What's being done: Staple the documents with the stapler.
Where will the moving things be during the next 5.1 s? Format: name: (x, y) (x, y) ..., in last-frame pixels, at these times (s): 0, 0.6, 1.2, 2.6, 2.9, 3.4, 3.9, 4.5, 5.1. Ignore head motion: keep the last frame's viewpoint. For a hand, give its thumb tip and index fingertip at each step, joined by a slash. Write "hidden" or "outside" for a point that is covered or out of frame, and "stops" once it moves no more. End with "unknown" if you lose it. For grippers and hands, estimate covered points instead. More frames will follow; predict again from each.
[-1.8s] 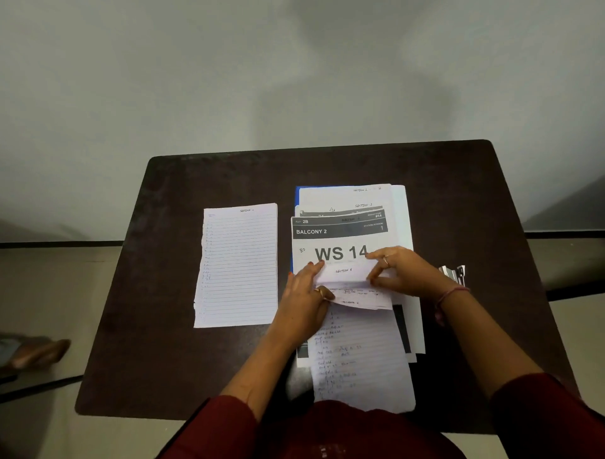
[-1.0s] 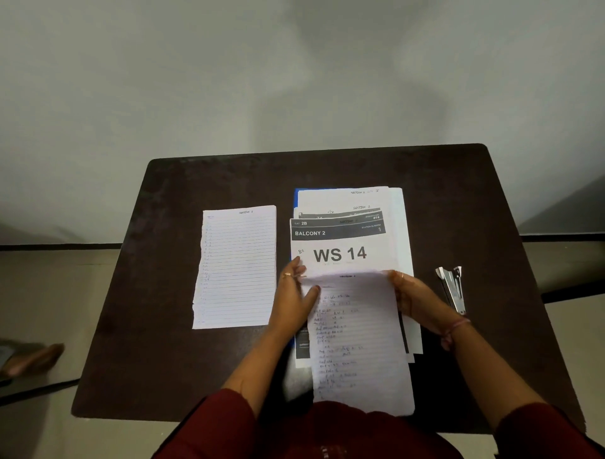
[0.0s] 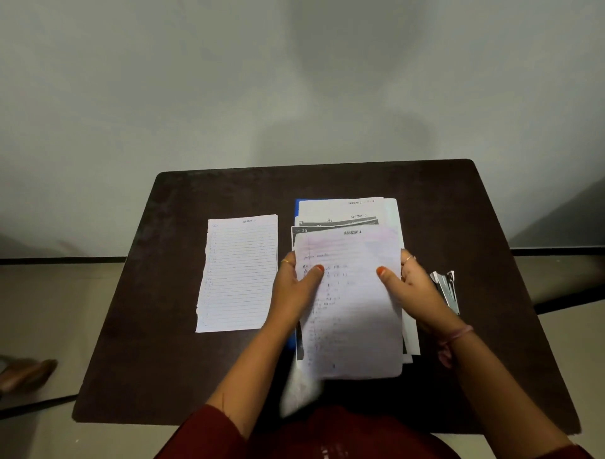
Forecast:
handwritten lined sheets: (350, 303) (349, 242) (349, 242) (361, 336) stops
silver metal stapler: (447, 290) (447, 290) (447, 290) (447, 290) (447, 290) (447, 290) (445, 282) (364, 257) (330, 260)
left hand: (321, 268)/(313, 250) (318, 231)/(310, 218) (326, 249)/(309, 233) (336, 322)/(337, 316) (319, 291)/(324, 292) (316, 282)/(322, 284) (317, 282)/(323, 284) (318, 284)/(320, 282) (316, 286)/(310, 282)
right hand: (378, 266)/(376, 248) (369, 253)/(378, 233) (372, 256)/(384, 238) (374, 268)/(362, 262) (369, 269)/(357, 261) (365, 266)/(352, 259) (433, 286)/(459, 275) (365, 265)/(356, 248) (330, 264)/(319, 249)

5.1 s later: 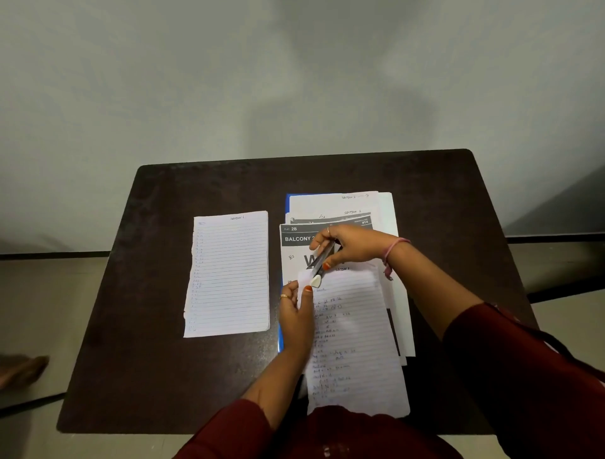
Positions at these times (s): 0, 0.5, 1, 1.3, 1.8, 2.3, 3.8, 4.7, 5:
handwritten lined sheets: (354, 339) (353, 337) (353, 337) (353, 337) (352, 338) (351, 336) (233, 277) (228, 272) (226, 272)
silver metal stapler: (322, 263) (316, 261) (314, 260) (313, 258) (312, 257) (395, 230) (447, 272) stops
left hand: (308, 288)/(302, 283) (314, 284)/(301, 270) (314, 281)/(313, 276) (312, 280)/(311, 277) (311, 279)/(311, 277) (314, 300)/(319, 294) (197, 302)/(188, 284) (216, 293)/(204, 272) (274, 310)/(276, 284)
right hand: (322, 266)/(311, 249) (317, 258)/(310, 246) (313, 260)/(304, 246) (310, 259)/(301, 242) (310, 259)/(304, 243) (392, 236)/(405, 230) (257, 286)/(265, 278) (316, 288)/(331, 271) (344, 277)/(356, 256)

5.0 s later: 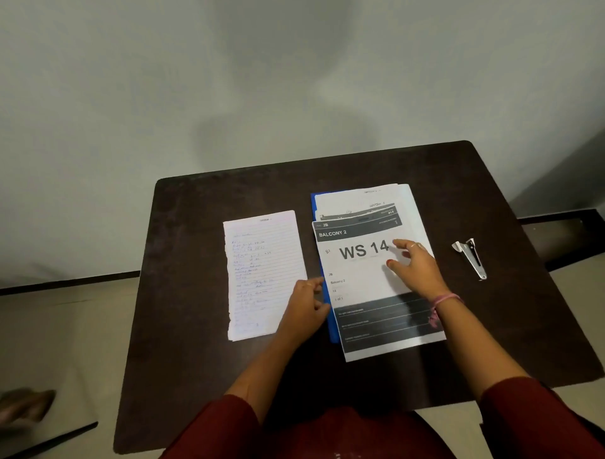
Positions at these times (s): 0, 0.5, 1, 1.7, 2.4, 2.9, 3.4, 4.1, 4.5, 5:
WS 14 printed sheets: (374, 278) (377, 277) (377, 278) (391, 304) (394, 317) (399, 316) stops
left hand: (327, 301)/(322, 276) (342, 309)/(331, 272) (344, 310)/(332, 272) (338, 273)/(328, 258) (329, 278)/(338, 265) (343, 276)/(337, 247) (353, 291)/(374, 275) (376, 292)/(374, 291) (376, 277)/(376, 268) (377, 283)/(378, 280)
right hand: (387, 262)/(394, 243) (390, 225)/(386, 206) (383, 213)/(387, 216) (402, 233)/(391, 233) (412, 244)/(401, 237) (417, 251)/(408, 247) (412, 246)/(406, 241) (423, 273)/(419, 275) (411, 236)/(400, 238) (422, 275)/(419, 277)

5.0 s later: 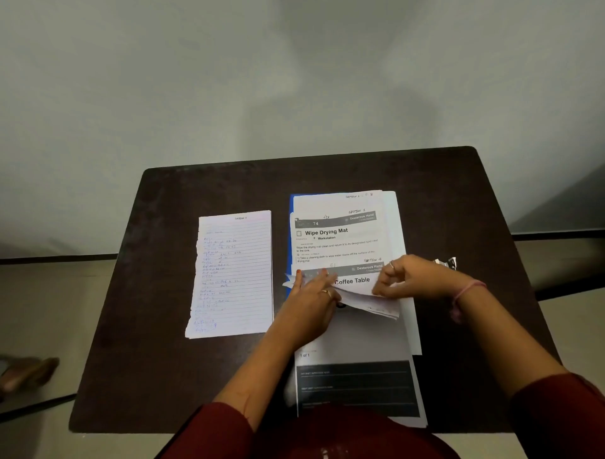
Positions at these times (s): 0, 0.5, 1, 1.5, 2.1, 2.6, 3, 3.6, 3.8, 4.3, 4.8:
WS 14 printed sheets: (354, 339) (354, 338) (354, 337) (351, 338) (352, 337) (357, 276) (363, 237) (360, 249) (367, 210) (351, 235) (343, 232)
left hand: (334, 297)/(340, 293) (327, 297)/(341, 287) (334, 293)/(342, 286) (323, 268)/(322, 263) (318, 320)/(318, 314) (314, 265)/(306, 250) (314, 242)/(299, 224) (311, 250)/(302, 239) (314, 206)/(300, 189) (307, 243)/(297, 230) (295, 227)/(292, 219)
right hand: (382, 294)/(379, 296) (379, 252)/(374, 255) (374, 260)/(371, 270) (380, 297)/(376, 291) (383, 322)/(381, 308) (396, 276)/(396, 256) (402, 237)/(408, 214) (403, 251)/(409, 227) (412, 210)/(423, 185) (395, 250)/(399, 231) (391, 236)/(392, 222)

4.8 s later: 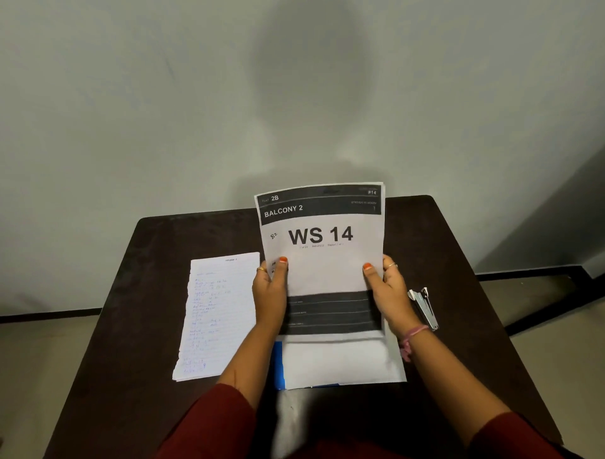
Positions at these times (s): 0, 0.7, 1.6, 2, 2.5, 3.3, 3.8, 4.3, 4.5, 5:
WS 14 printed sheets: (325, 263) (356, 346) (355, 365) stops
silver metal stapler: (425, 308) (425, 308) (422, 296) (345, 287) (322, 285) (308, 298) (306, 302) (309, 298) (321, 284) (422, 297)
left hand: (283, 259)/(281, 254) (320, 333)/(319, 334) (306, 308)/(309, 305) (306, 311)/(306, 310) (302, 314)/(303, 309) (307, 310)/(303, 305) (307, 309)/(306, 308) (316, 312)/(301, 305) (313, 317)/(303, 309) (305, 313)/(308, 314)
right hand: (366, 265)/(366, 254) (375, 291)/(372, 281) (416, 303)/(424, 297) (345, 291)/(339, 278) (326, 284)/(316, 280) (305, 295)/(301, 294) (305, 294)/(302, 294) (309, 292)/(302, 292) (323, 280)/(312, 276) (418, 299)/(428, 294)

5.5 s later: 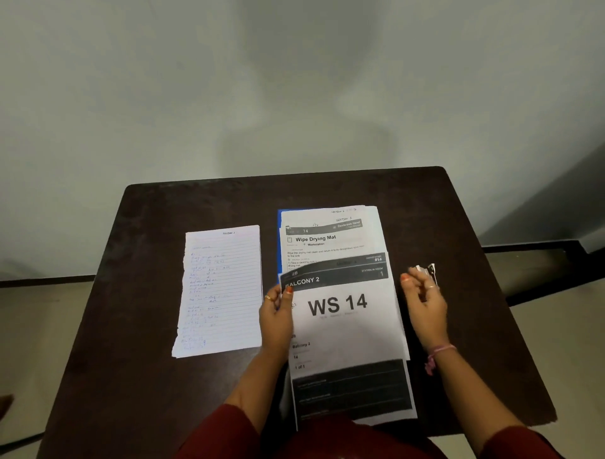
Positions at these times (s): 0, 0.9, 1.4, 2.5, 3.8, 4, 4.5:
WS 14 printed sheets: (345, 336) (219, 294) (223, 291) (219, 290) stops
Wipe Drying Mat printed sheets: (328, 249) (328, 249) (328, 249) (337, 283) (337, 290) (341, 317) (332, 350)
left hand: (289, 290)/(293, 288) (157, 317)/(159, 312) (172, 315)/(157, 307) (284, 283)/(269, 270) (284, 268)/(273, 261) (287, 277)/(285, 274) (294, 314)/(288, 303)
right hand: (405, 279)/(406, 270) (251, 293)/(253, 287) (278, 291)/(288, 280) (354, 239)/(356, 216) (347, 230)/(342, 227) (347, 251)/(343, 247) (340, 282)/(336, 266)

